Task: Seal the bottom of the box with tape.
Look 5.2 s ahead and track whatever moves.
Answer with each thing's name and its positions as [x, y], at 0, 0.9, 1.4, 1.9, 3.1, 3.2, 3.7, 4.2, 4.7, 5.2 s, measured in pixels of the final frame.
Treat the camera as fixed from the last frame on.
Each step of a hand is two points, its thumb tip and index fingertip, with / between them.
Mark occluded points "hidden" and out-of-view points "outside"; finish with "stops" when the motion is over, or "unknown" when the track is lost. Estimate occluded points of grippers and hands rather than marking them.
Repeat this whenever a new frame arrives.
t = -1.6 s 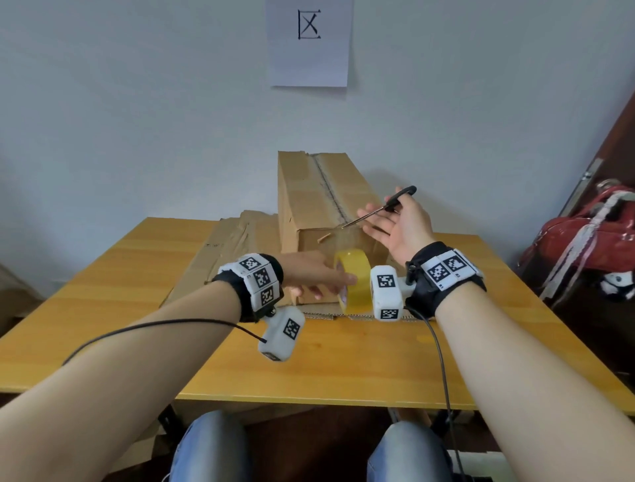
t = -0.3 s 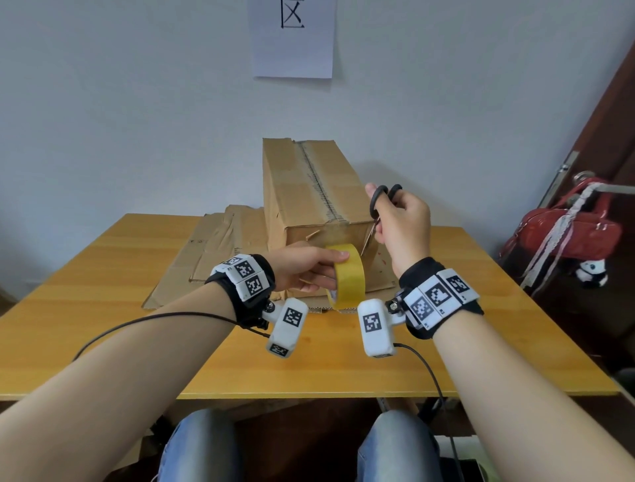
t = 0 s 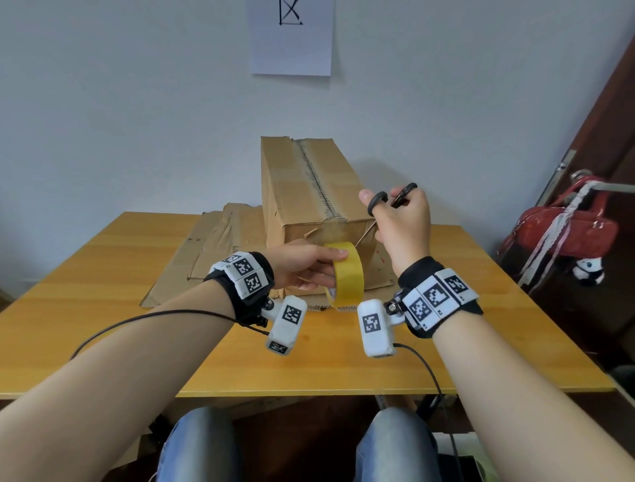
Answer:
black-handled scissors: [380, 213] [355, 221] [343, 224] [368, 223] [373, 219] [367, 221] [358, 220] [352, 220] [349, 219] [378, 223]
yellowish tape roll: [344, 273] [345, 279] [342, 281] [345, 278] [343, 278] [343, 277] [341, 282] [339, 282] [340, 282] [350, 291]
left hand: [347, 254]/[341, 266] [351, 259]/[341, 271] [345, 262]/[339, 269] [351, 261]/[341, 271] [352, 264]/[342, 272] [351, 267]/[342, 274] [351, 266]/[340, 276] [353, 267]/[342, 277] [353, 267]/[344, 277] [357, 283]/[349, 289]
right hand: [362, 183]/[386, 191] [333, 208]/[370, 213] [329, 212]/[370, 215] [346, 204]/[386, 212] [359, 194]/[385, 208] [356, 196]/[375, 211] [341, 202]/[365, 212] [336, 202]/[354, 214] [338, 200]/[346, 215] [393, 192]/[378, 210]

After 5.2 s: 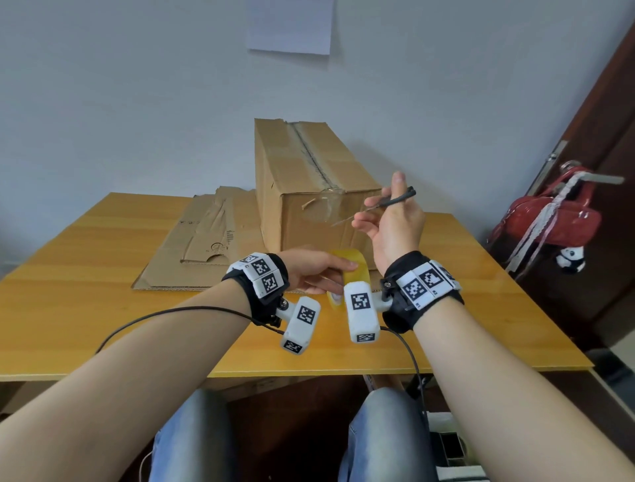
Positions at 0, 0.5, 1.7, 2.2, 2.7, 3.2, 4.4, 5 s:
black-handled scissors: [380, 205] [430, 236] hidden [416, 277] stops
yellowish tape roll: [351, 272] [374, 279] [426, 260] [452, 275] [450, 270] [447, 262] stops
left hand: [356, 265]/[347, 271] [378, 265]/[366, 277] [417, 260]/[408, 266] [452, 237]/[459, 238] [373, 155]/[393, 172] [317, 174]/[331, 177] [339, 189]/[342, 189] [331, 193]/[329, 193]
right hand: [395, 174]/[379, 192] [426, 212]/[421, 227] [411, 239]/[414, 256] [453, 272]/[449, 271] [374, 178]/[363, 204] [332, 199]/[329, 209] [337, 204]/[331, 217] [333, 213]/[330, 222]

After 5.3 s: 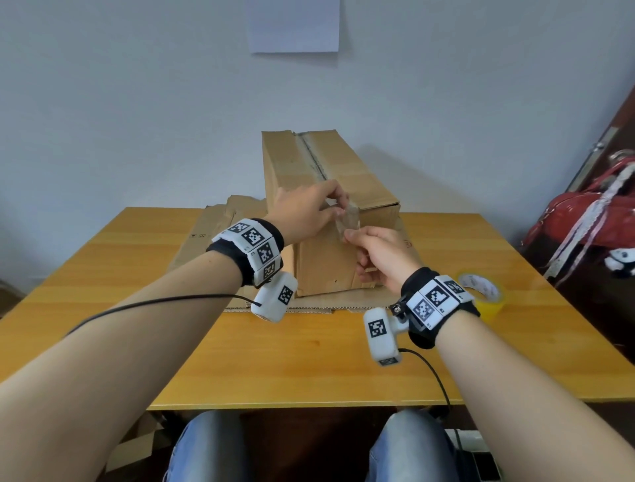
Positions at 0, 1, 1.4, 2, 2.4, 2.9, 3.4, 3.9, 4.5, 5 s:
large brown cardboard box: [330, 209] [329, 210] [330, 209] [324, 203] [336, 200] [342, 220] [337, 227] stops
left hand: [342, 207]/[342, 206] [336, 227]/[338, 206] [339, 225]/[336, 212] [286, 190]/[281, 164] [312, 106]/[286, 69] [300, 94]/[310, 86] [292, 98]/[303, 90] [302, 94]/[310, 92] [297, 101]/[309, 99] [305, 97]/[320, 90]
right hand: [347, 230]/[343, 239] [345, 223]/[345, 196] [342, 218]/[346, 204] [335, 225]/[371, 238] [349, 274]/[365, 276] [319, 193]/[335, 223] [323, 85]/[306, 106] [327, 95]/[321, 99] [303, 102]/[299, 103] [325, 114]/[318, 96]

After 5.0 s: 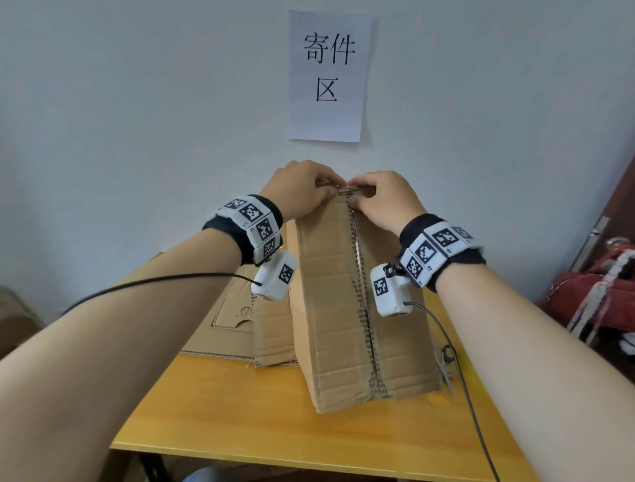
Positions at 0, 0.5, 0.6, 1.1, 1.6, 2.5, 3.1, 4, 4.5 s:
large brown cardboard box: [355, 291] [352, 294] [353, 295] [355, 294] [356, 269] [321, 266] [313, 272] [313, 279] [323, 238]
left hand: [333, 186]/[344, 180] [342, 189]/[324, 191] [337, 189]/[328, 190] [338, 193]/[333, 183] [296, 136]/[307, 174] [288, 235]/[272, 206] [255, 219]/[243, 205] [350, 234]/[332, 247] [247, 230]/[268, 229]
right hand: [347, 198]/[343, 183] [339, 199]/[336, 185] [343, 198]/[340, 184] [352, 195]/[347, 185] [402, 137]/[400, 141] [366, 240]/[386, 213] [385, 226]/[382, 232] [396, 259]/[385, 255] [357, 274]/[362, 286]

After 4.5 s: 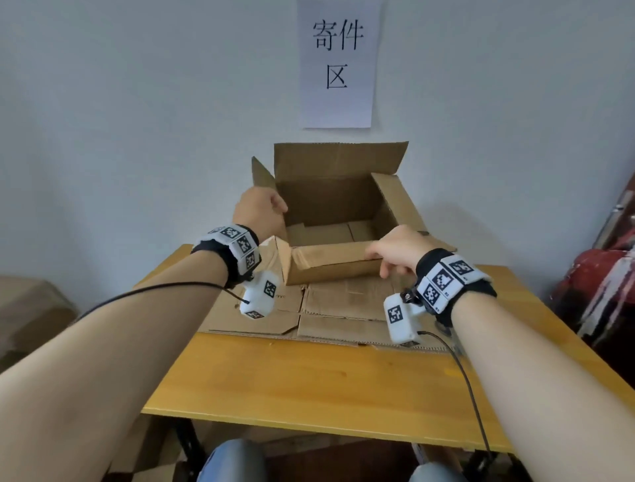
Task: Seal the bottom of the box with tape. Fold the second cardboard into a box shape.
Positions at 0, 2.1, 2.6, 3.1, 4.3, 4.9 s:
large brown cardboard box: [337, 219] hidden hidden [171, 225] [178, 233] [178, 233]
right hand: [371, 252]/[376, 263] [362, 196]/[352, 203] [359, 216]/[350, 224] [356, 231]/[347, 240] [463, 350]/[466, 331] [464, 325]/[463, 310]

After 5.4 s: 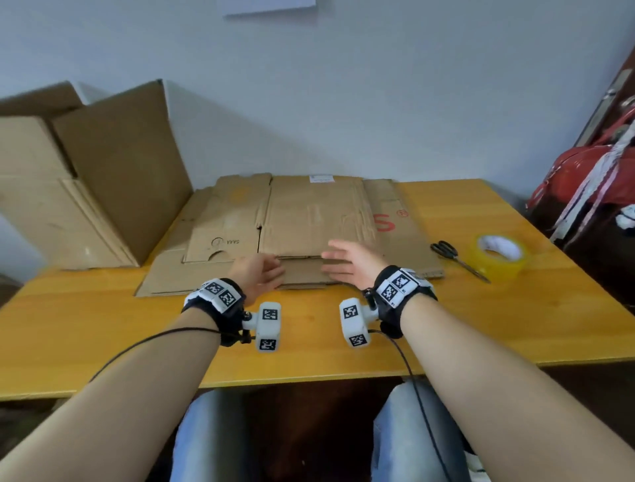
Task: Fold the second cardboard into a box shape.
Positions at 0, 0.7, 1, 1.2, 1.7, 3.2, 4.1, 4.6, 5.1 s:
smaller cardboard carton with notched flap: [281, 217] [281, 219] [280, 218] [281, 215] [284, 209] [303, 184] [337, 183] [302, 159] [322, 109]
left hand: [274, 266]/[279, 262] [272, 268]/[277, 264] [274, 250]/[279, 256] [275, 241]/[278, 247] [276, 219]/[280, 226] [292, 167]/[298, 176] [242, 192]/[239, 184] [196, 141]/[209, 150] [227, 144]/[216, 179]
right hand: [332, 246]/[328, 246] [335, 262]/[328, 263] [335, 262]/[327, 265] [336, 264]/[331, 266] [340, 267]/[335, 266] [315, 235]/[339, 173] [385, 187]/[387, 200] [361, 222]/[369, 224] [382, 146]/[397, 132]

